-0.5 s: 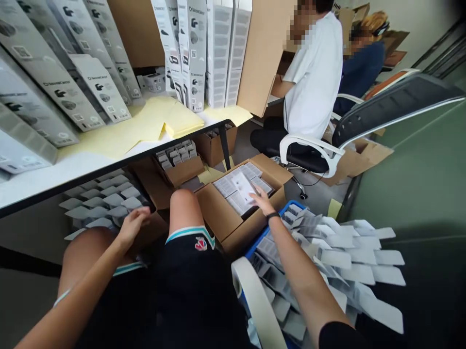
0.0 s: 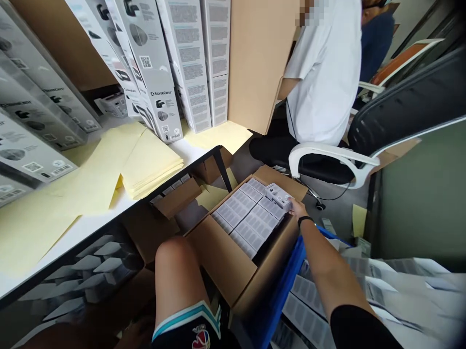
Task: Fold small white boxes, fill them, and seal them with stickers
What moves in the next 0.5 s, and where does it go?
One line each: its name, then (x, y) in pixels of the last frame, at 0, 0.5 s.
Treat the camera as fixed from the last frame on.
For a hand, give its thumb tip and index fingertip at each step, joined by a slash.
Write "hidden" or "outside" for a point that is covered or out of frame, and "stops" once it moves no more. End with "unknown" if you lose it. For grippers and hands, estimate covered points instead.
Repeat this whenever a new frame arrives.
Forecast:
right hand: (288, 197)/(288, 200) (284, 210)/(288, 199)

